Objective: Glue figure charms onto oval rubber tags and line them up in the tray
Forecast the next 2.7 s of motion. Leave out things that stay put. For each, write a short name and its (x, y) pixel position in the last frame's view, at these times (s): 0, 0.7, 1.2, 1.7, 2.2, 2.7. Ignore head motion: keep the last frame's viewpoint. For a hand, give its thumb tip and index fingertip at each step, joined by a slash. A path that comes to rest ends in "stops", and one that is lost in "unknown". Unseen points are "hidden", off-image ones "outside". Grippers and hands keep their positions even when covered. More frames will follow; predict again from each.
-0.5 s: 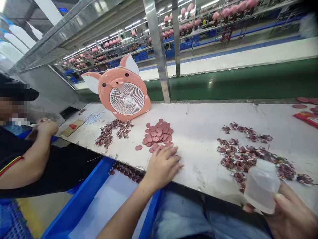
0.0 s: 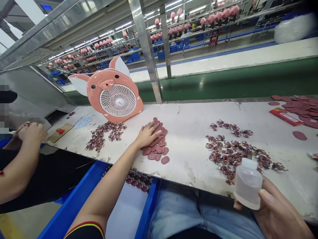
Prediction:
clear glue bottle with needle tip: (248, 185) (240, 183) (244, 184) (244, 183) (248, 187) (226, 186)
left hand: (159, 134)/(159, 126) (161, 129)/(161, 123) (170, 136)/(172, 131) (178, 141)/(179, 130) (167, 142)/(168, 133) (139, 173)/(140, 167)
right hand: (258, 190)/(241, 177) (247, 187)/(232, 176) (252, 186)/(236, 176) (252, 185)/(236, 175) (256, 182)/(234, 176) (222, 186)/(223, 169)

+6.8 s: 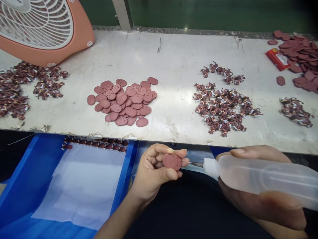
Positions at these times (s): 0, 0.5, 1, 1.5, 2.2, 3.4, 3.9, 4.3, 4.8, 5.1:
maroon oval rubber tag: (172, 162) (172, 162) (169, 161) (135, 151) (160, 152) (187, 175) (185, 172) (183, 169) (183, 177) (185, 184)
small brown and white figure charm: hidden hidden hidden hidden (231, 132) (198, 174) (195, 173) (191, 172) (196, 191) (200, 206)
left hand: (178, 174)/(171, 154) (178, 174)/(172, 155) (173, 171)/(166, 154) (143, 155)/(130, 144) (167, 156)/(156, 140) (188, 178)/(189, 173) (184, 171)/(187, 171) (182, 168)/(184, 170) (185, 192)/(185, 172) (193, 208)/(188, 178)

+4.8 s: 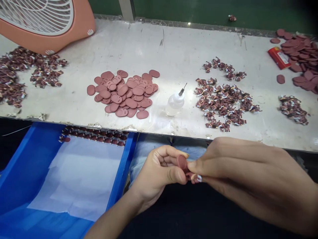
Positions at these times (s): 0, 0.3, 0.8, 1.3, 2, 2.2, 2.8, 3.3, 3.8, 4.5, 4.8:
maroon oval rubber tag: (183, 165) (185, 170) (181, 158) (178, 152) (170, 151) (169, 149) (169, 157) (175, 182) (175, 179) (172, 161) (172, 154)
small brown and white figure charm: (195, 177) (199, 190) (189, 167) (184, 155) (174, 150) (174, 152) (178, 166) (191, 212) (191, 209) (180, 173) (179, 158)
left hand: (185, 177)/(184, 161) (192, 191)/(187, 166) (183, 164)/(184, 157) (175, 150)/(180, 152) (160, 146)/(171, 152) (162, 146)/(173, 151) (162, 159)/(177, 156) (180, 203)/(179, 170) (180, 205)/(178, 171) (163, 166)/(181, 158) (167, 150)/(177, 152)
right hand: (205, 177)/(193, 177) (208, 190)/(197, 186) (198, 168)/(189, 167) (193, 163)/(181, 151) (180, 155)/(173, 151) (178, 157)/(171, 152) (182, 166)/(177, 167) (186, 194)/(178, 187) (186, 192)/(179, 185) (191, 187)/(185, 154) (197, 152)/(186, 145)

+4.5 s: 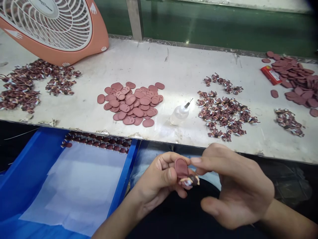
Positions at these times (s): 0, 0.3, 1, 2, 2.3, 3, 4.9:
maroon oval rubber tag: (181, 169) (180, 162) (178, 156) (175, 156) (174, 150) (142, 137) hidden
small brown and white figure charm: (189, 181) (186, 167) (182, 159) (181, 160) (179, 155) (137, 146) hidden
left hand: (174, 173)/(189, 166) (175, 158)/(184, 161) (174, 154)/(178, 153) (169, 154)/(179, 158) (158, 148)/(178, 149) (140, 146)/(138, 148) (77, 160)/(69, 152)
right hand: (201, 195)/(195, 162) (204, 161)/(195, 154) (190, 163)/(187, 159) (188, 166)/(180, 155) (183, 158)/(179, 151) (151, 157)/(146, 152) (151, 175)/(144, 161)

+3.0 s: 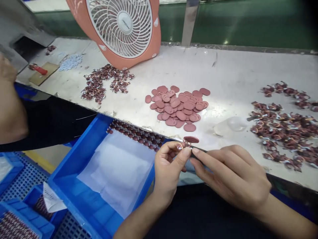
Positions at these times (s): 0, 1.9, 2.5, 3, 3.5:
clear glue bottle with needle tip: (231, 126) (231, 126) (231, 126) (231, 126) (265, 150)
maroon oval rubber tag: (190, 127) (190, 127) (190, 127) (193, 136) (222, 155)
left hand: (189, 147)/(183, 148) (127, 145)/(121, 137) (204, 220)/(218, 196) (188, 145)/(194, 134) (224, 155)/(220, 157)
right hand: (198, 161)/(197, 155) (198, 178)/(188, 162) (187, 202)/(181, 204) (225, 135)/(242, 116) (239, 155)/(246, 149)

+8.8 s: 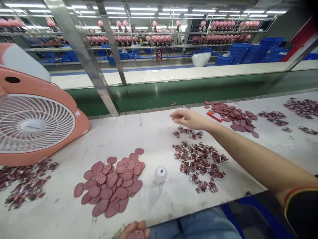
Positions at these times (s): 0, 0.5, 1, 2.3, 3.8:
small brown and white figure charm: hidden hidden (203, 187) outside outside
small brown and white figure charm: (174, 104) (181, 102) hidden hidden hidden
right hand: (173, 123)/(170, 119) (176, 103)/(177, 101) (207, 201)/(203, 185) outside outside

